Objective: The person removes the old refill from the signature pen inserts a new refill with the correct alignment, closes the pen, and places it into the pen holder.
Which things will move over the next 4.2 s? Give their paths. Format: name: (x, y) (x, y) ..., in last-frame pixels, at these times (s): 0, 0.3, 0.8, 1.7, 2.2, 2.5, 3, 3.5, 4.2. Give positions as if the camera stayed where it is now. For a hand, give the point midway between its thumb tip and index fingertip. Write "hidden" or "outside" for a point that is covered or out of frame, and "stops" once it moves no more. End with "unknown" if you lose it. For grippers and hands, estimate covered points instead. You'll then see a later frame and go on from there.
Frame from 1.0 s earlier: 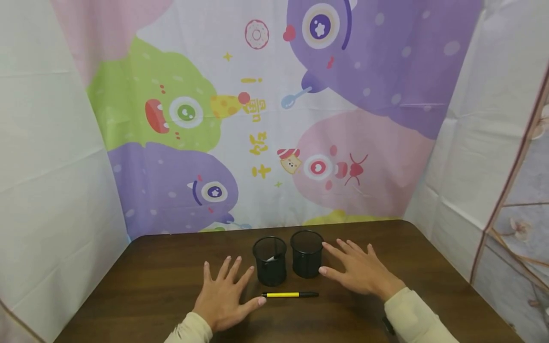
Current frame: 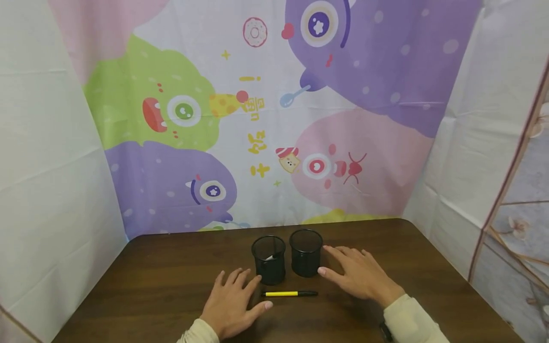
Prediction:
left hand: (264, 282) (268, 284) (272, 286) (281, 288) (292, 290) (293, 289) (297, 289) (297, 289) (291, 283)
right hand: (317, 254) (318, 256) (314, 263) (310, 271) (309, 274) (310, 276) stops

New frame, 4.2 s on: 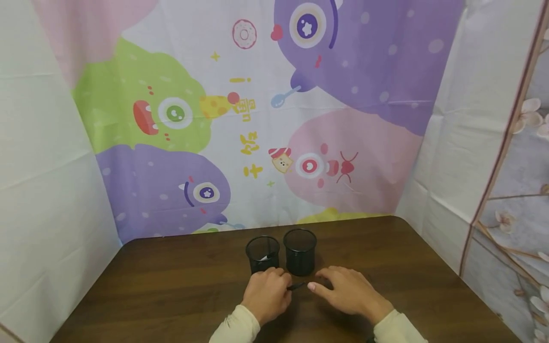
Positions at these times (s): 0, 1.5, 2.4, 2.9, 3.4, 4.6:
yellow pen barrel: hidden (276, 287) (284, 282) stops
black pen grip with refill: (297, 287) (260, 269) (265, 275) (268, 280) (267, 280) (271, 287)
left hand: (286, 282) (264, 267) (274, 271) (276, 274) (276, 274) (280, 280)
right hand: (308, 275) (297, 280) (290, 282) (295, 283) stops

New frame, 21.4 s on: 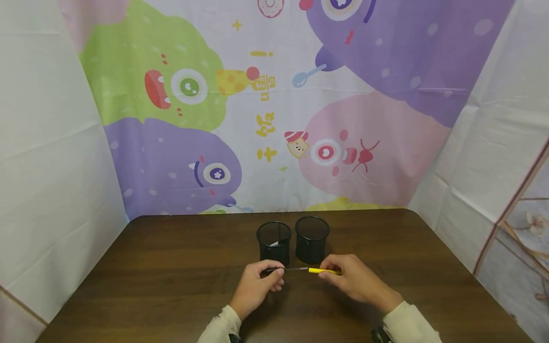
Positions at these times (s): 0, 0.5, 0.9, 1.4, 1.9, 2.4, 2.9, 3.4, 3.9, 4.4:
yellow pen barrel: (323, 272) (326, 273) (330, 275) (333, 278) (334, 277) (334, 278) (332, 281) (330, 280) (326, 280) hidden
right hand: (315, 270) (320, 272) (326, 274) (329, 276) (331, 276) (331, 276) (332, 276) (328, 275) (321, 272) (315, 270)

